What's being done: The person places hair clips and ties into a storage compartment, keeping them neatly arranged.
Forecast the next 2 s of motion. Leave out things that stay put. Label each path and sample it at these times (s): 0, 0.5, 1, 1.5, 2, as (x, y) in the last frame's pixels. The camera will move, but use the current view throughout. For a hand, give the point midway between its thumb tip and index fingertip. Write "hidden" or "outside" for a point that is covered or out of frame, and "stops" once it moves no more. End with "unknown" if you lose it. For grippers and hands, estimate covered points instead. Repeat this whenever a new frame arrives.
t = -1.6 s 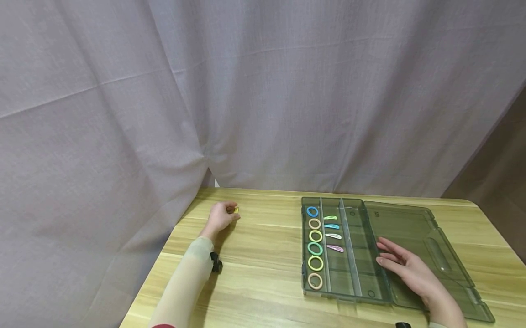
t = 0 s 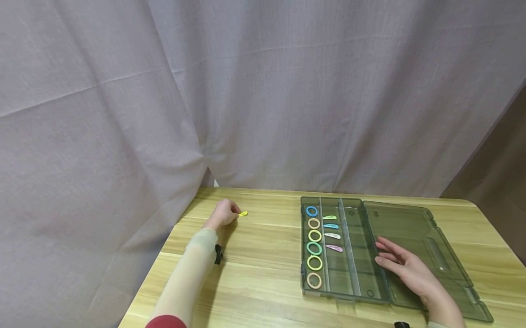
yellow hair clip: (242, 214) (242, 214) (248, 217) (278, 220) (303, 224)
left hand: (248, 215) (247, 215) (258, 215) (286, 220) (309, 223)

